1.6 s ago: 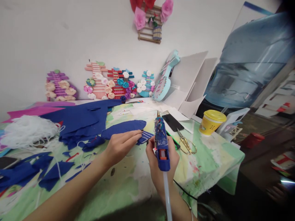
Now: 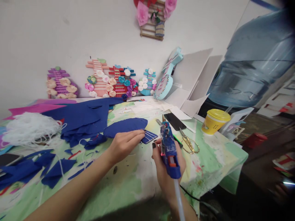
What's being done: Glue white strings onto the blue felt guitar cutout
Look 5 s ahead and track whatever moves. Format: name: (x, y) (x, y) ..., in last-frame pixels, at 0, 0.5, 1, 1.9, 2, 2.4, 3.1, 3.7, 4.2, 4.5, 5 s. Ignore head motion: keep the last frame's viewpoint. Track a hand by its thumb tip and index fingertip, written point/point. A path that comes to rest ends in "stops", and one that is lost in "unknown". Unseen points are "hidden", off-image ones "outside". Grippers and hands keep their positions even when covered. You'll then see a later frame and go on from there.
blue hot glue gun: (169, 147) (168, 167) (166, 165) (166, 166) (167, 168) (167, 172) (166, 175) (168, 179) (166, 174) (168, 179) (168, 176)
blue felt guitar cutout: (126, 126) (127, 126) (127, 125) (127, 124) (127, 122) (127, 114) (127, 109) (126, 111) (128, 110) (127, 113) (130, 111)
left hand: (139, 140)/(145, 136) (137, 136)/(142, 133) (138, 136)/(143, 134) (136, 138)/(145, 135) (136, 140)/(145, 137) (138, 143)/(146, 140) (138, 143)/(145, 141) (137, 141)/(143, 138) (140, 143)/(144, 141) (138, 142)/(144, 140) (141, 146)/(147, 143)
right hand: (156, 147)/(158, 146) (159, 170)/(159, 173) (156, 169)/(158, 174) (157, 169)/(159, 175) (158, 170)/(161, 177) (157, 175)/(165, 182) (159, 180)/(169, 189) (160, 183)/(170, 193) (158, 179)/(167, 188) (160, 182)/(171, 193) (162, 179)/(171, 187)

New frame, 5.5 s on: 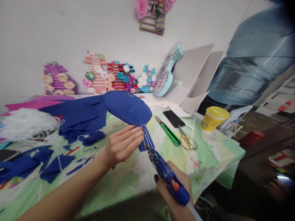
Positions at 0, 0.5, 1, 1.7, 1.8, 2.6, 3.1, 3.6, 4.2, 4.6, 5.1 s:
blue hot glue gun: (166, 174) (165, 178) (180, 160) (194, 130) (195, 131) (200, 133) stops
blue felt guitar cutout: (130, 110) (125, 113) (118, 109) (109, 114) (114, 112) (122, 108) (114, 120) (121, 131) stops
white string: (130, 150) (130, 150) (130, 150) (122, 143) (121, 142) (117, 138) (136, 129) (148, 160) (152, 158) (148, 160) (146, 155)
left hand: (138, 142)/(145, 139) (136, 137)/(143, 134) (132, 133)/(140, 130) (123, 122)/(128, 118) (123, 119)/(126, 115) (122, 110)/(125, 106) (125, 129)/(130, 124) (137, 148)/(142, 142) (139, 150)/(144, 144) (138, 148)/(144, 142) (137, 146)/(142, 141)
right hand: (159, 175)/(168, 185) (157, 179)/(168, 189) (177, 162)/(175, 158) (195, 135)/(193, 134) (181, 131)/(180, 130) (129, 109)/(127, 110) (139, 133)/(138, 137) (156, 162)/(158, 166) (161, 158)/(162, 160) (156, 160)/(158, 161) (150, 155)/(152, 156)

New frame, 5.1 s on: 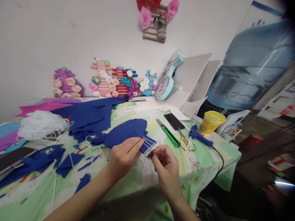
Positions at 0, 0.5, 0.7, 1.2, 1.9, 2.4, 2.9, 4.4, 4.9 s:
blue felt guitar cutout: (128, 132) (138, 120) (133, 123) (139, 135) (141, 135) (141, 136) (138, 131) hidden (143, 143)
white string: (148, 154) (148, 127) (143, 109) (136, 120) (140, 120) (140, 126) (139, 131) (145, 145) (143, 146)
left hand: (141, 146)/(145, 141) (139, 125)/(142, 121) (137, 103)/(139, 103) (134, 99)/(134, 97) (134, 102)/(139, 94) (138, 102)/(137, 94) (128, 98)/(127, 94) unknown
right hand: (152, 154)/(154, 154) (149, 133)/(151, 135) (146, 119)/(146, 122) (141, 136)/(139, 140) (146, 139)/(144, 143) (146, 150)/(144, 152) (151, 162)/(149, 166) (155, 170)/(154, 179) (154, 175)/(152, 182)

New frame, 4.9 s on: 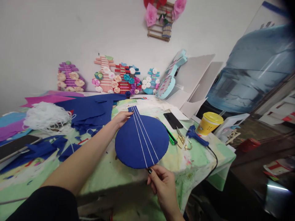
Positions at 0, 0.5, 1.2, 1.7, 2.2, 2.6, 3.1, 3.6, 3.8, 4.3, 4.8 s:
blue felt guitar cutout: (142, 139) (140, 139) (140, 139) (141, 141) (142, 142) (143, 141) (142, 140) (141, 133) (139, 130) (138, 127) (138, 127)
white string: (141, 141) (141, 142) (141, 142) (141, 146) (142, 145) (143, 144) (141, 142) (139, 134) (138, 132) (137, 128) (137, 127)
right hand: (149, 167)/(147, 175) (149, 169)/(146, 174) (148, 168)/(147, 176) (149, 169)/(148, 178) (149, 169)/(149, 179) (149, 163)/(147, 170) (146, 161)/(144, 167) (146, 152)/(142, 152) (146, 156)/(144, 152) (193, 147)/(194, 140) (199, 141)/(200, 137)

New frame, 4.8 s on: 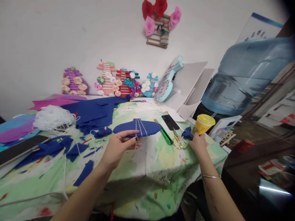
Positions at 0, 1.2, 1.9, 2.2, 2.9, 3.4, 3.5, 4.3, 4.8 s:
blue hot glue gun: (189, 134) (160, 157) (160, 157) (160, 158) (165, 162) (185, 147) (186, 145) (191, 139) (191, 139)
blue felt guitar cutout: (137, 127) (140, 130) (141, 130) (141, 130) (141, 129) (137, 131) (136, 131) (136, 133) (138, 120)
white string: (136, 128) (140, 129) (140, 128) (140, 129) (141, 128) (137, 131) (136, 131) (135, 133) (138, 122)
left hand: (139, 136)/(138, 132) (144, 143)/(144, 137) (145, 144)/(145, 137) (144, 143)/(145, 136) (144, 143)/(145, 135) (137, 146)/(138, 138) (136, 147)/(137, 139) (135, 151)/(138, 143) (133, 142)/(134, 133)
right hand: (193, 141)/(194, 137) (156, 164)/(159, 167) (156, 164)/(161, 169) (156, 165)/(160, 171) (160, 167)/(159, 163) (187, 152)/(187, 149) (189, 150)/(190, 148) (160, 138)/(159, 140) (155, 130)/(155, 127)

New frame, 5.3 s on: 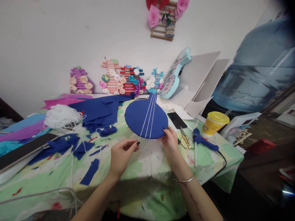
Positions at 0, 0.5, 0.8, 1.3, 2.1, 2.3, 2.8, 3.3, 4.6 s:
left hand: (139, 142)/(138, 142) (142, 145)/(143, 144) (142, 145)/(142, 144) (142, 145)/(142, 145) (139, 146)/(139, 145) (140, 146)/(140, 145) (141, 147)/(141, 147) (140, 147)/(141, 147) (137, 142)/(139, 144)

